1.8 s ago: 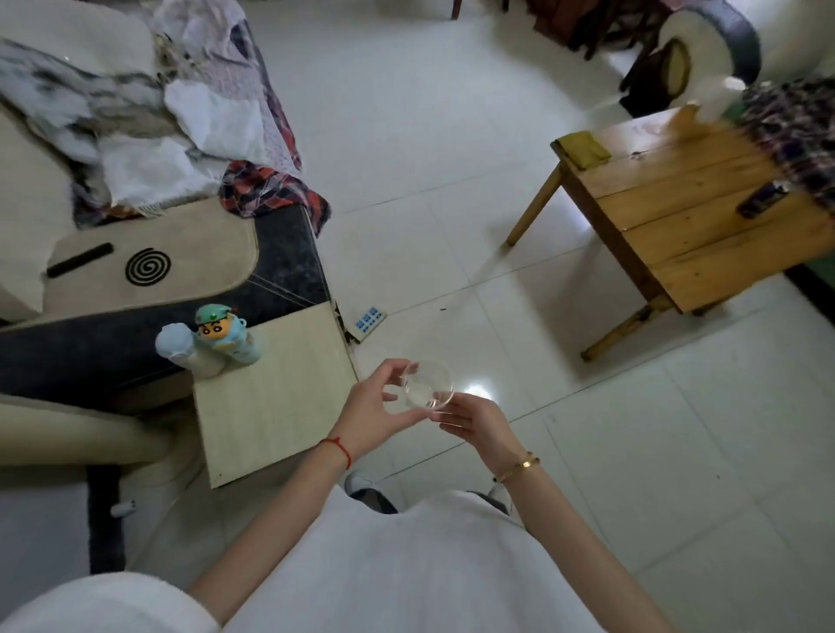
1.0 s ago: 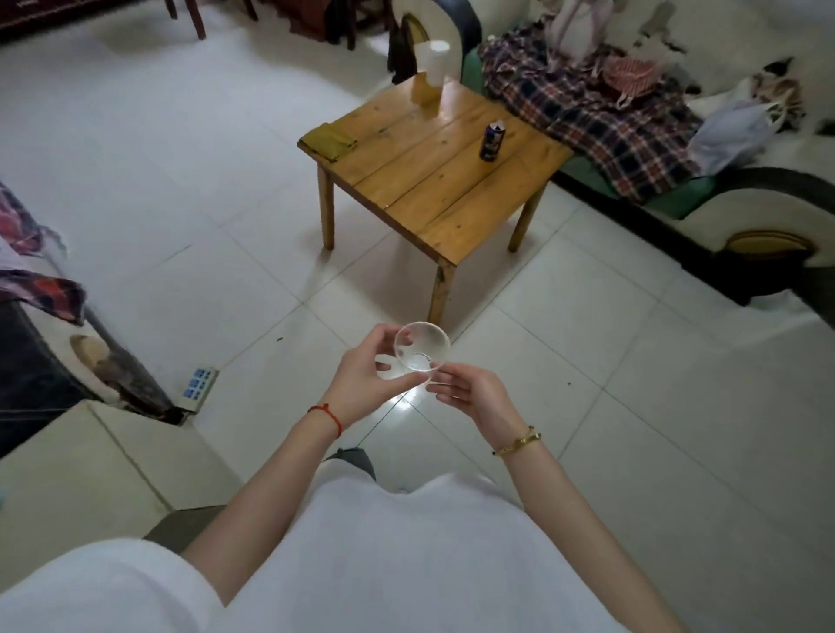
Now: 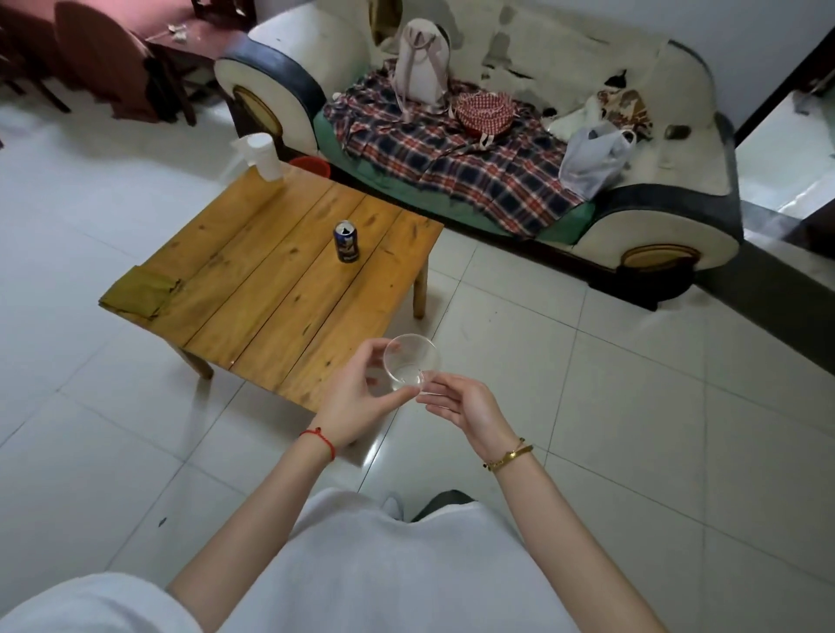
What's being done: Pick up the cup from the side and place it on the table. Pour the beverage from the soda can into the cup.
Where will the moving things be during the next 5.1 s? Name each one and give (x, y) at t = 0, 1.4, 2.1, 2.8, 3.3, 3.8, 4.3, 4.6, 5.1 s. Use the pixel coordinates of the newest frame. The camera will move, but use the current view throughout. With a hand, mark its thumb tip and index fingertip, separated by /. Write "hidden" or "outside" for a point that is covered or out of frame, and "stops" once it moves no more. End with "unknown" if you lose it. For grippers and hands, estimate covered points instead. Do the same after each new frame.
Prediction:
clear plastic cup: (410, 362) (391, 208) (333, 193) (329, 230) (331, 230) (302, 156) (270, 67) (270, 69) (281, 94)
blue Pepsi can: (346, 241) (346, 241) (346, 241) (346, 241) (348, 235) (327, 129) outside outside (278, 27)
left hand: (421, 388)/(400, 345) (419, 189)/(380, 191) (354, 195)/(318, 191) (346, 229)/(315, 232) (348, 228)/(317, 233) (325, 157)/(288, 156) (289, 69)/(249, 61) (290, 72)/(248, 62) (301, 94)/(258, 89)
right hand: (442, 379)/(423, 379) (410, 212)/(400, 227) (371, 187)/(364, 191) (361, 242)/(345, 225) (354, 236)/(345, 221) (333, 129)/(318, 107) (299, 10)/outside (295, 10)/outside (301, 34)/outside

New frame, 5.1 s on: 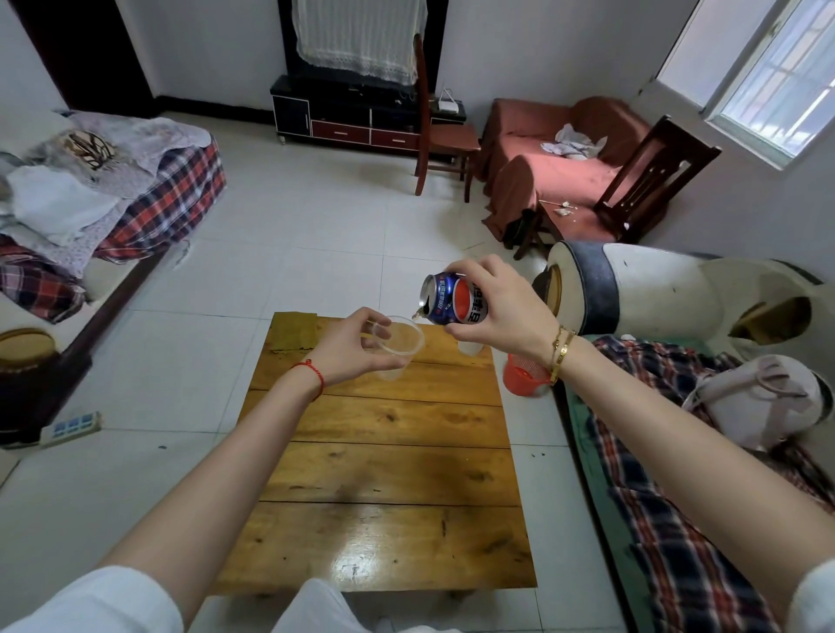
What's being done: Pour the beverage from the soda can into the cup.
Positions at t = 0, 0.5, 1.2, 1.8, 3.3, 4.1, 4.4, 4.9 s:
clear plastic cup: (397, 345) (392, 350) (391, 352) (389, 350) (387, 356) (386, 358) (383, 356) (380, 350)
left hand: (407, 363)/(389, 323) (403, 368)/(385, 328) (403, 370)/(382, 329) (400, 369)/(379, 329) (398, 374)/(378, 332) (397, 377)/(378, 334) (397, 375)/(375, 333) (393, 368)/(372, 329)

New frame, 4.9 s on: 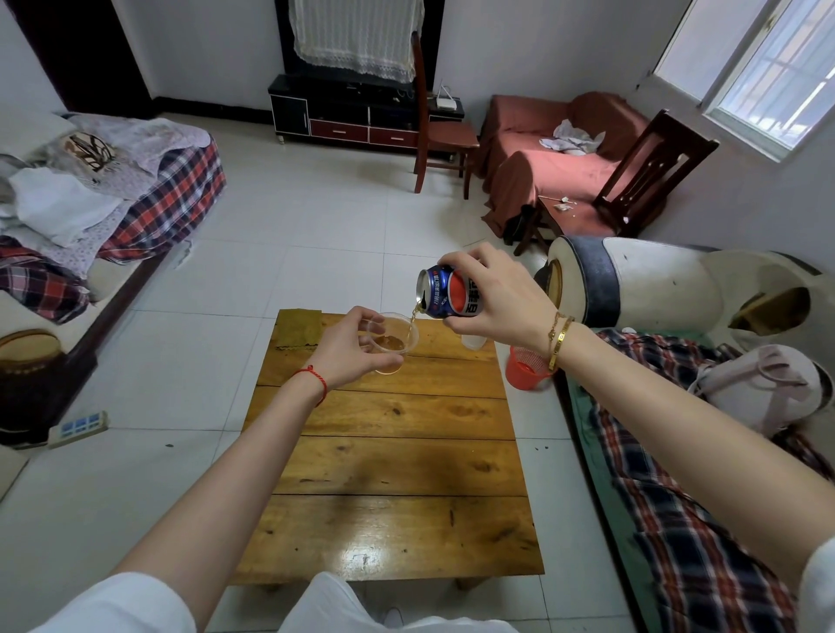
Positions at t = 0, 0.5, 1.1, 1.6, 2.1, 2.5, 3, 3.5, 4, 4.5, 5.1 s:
clear plastic cup: (390, 341) (390, 336) (394, 334) (394, 333) (391, 333) (390, 333) (395, 334) (401, 335) stops

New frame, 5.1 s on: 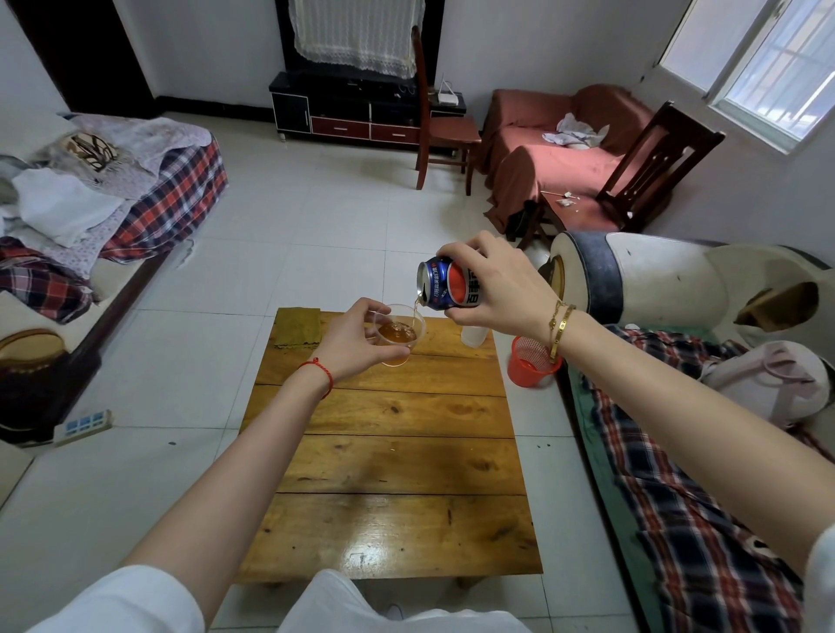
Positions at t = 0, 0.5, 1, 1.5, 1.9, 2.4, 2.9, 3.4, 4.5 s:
clear plastic cup: (398, 333) (400, 332) (404, 329) (405, 329) (406, 329) (406, 331) (393, 334) (370, 337) (346, 437)
blue Pepsi can: (449, 283) (452, 281) (453, 279) (452, 280) (453, 279) (451, 281) (438, 290) (432, 310) (436, 422)
left hand: (408, 351)/(387, 313) (410, 350)/(391, 311) (415, 346)/(395, 308) (414, 345)/(396, 308) (417, 345)/(396, 308) (416, 347)/(396, 311) (408, 348)/(383, 312) (383, 351)/(359, 318) (362, 446)/(339, 424)
right hand: (447, 309)/(444, 255) (452, 306)/(448, 253) (452, 305)/(449, 251) (452, 304)/(448, 251) (452, 303)/(446, 250) (450, 305)/(446, 252) (428, 315)/(437, 267) (418, 318)/(440, 286) (424, 432)/(446, 410)

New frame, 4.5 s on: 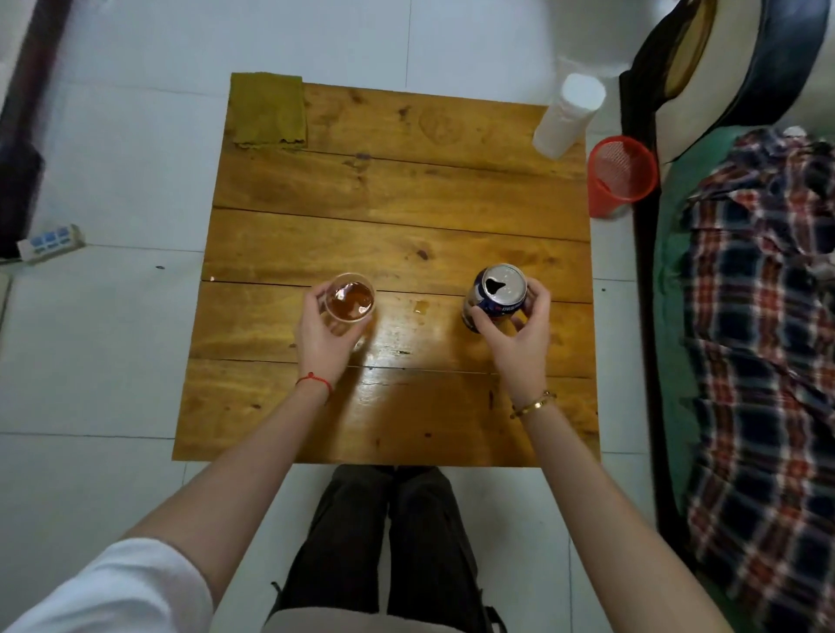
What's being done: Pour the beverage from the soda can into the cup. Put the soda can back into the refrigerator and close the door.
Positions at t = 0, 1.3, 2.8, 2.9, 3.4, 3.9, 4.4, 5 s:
blue Pepsi can: (494, 296) (487, 299) (216, 561) outside outside hidden hidden hidden
left hand: (373, 321)/(336, 285) (357, 337)/(336, 309) (160, 559)/(269, 512) (93, 615)/(214, 550) outside outside unknown
right hand: (472, 312)/(514, 277) (464, 316)/(508, 282) outside/(223, 473) outside/(97, 533) unknown

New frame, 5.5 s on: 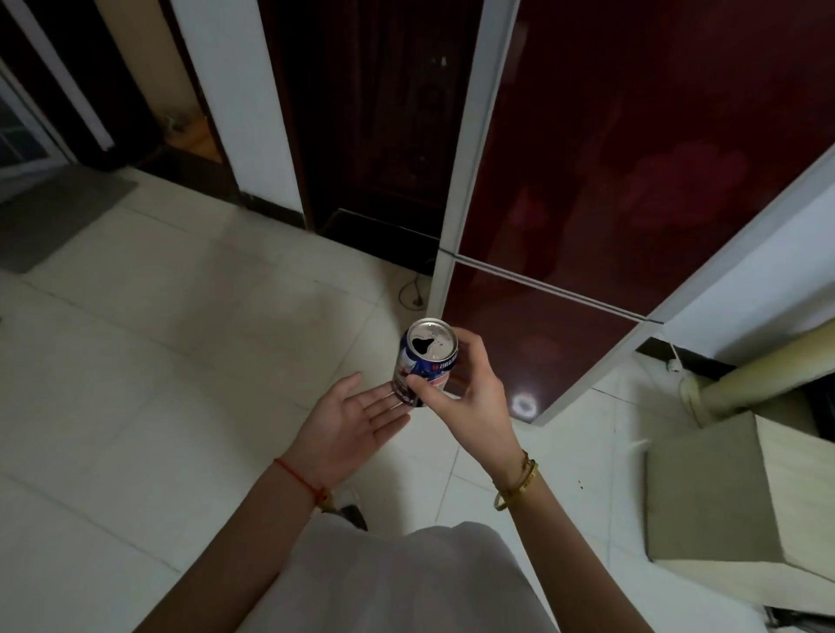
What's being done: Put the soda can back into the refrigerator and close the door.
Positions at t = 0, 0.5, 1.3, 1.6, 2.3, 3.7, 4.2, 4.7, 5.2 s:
blue Pepsi can: (425, 360) (377, 236) (395, 119) (393, 107) (398, 108) (465, 177) (560, 261) (693, 353) outside
dark red refrigerator door: (633, 144) (633, 144) (633, 144) (633, 144) (717, 92) (766, 253) outside outside outside
left hand: (365, 374)/(406, 387) (336, 261)/(368, 277) (403, 144)/(398, 119) (404, 130)/(395, 103) (399, 134)/(400, 107) (444, 217)/(471, 176) (529, 311)/(570, 261) (656, 410)/(689, 339) outside
right hand: (408, 379)/(438, 336) (359, 246)/(395, 219) (379, 126)/(407, 102) (419, 91)/(434, 75) (450, 111)/(462, 104) (515, 243)/(516, 228) (666, 351)/(750, 330) outside outside

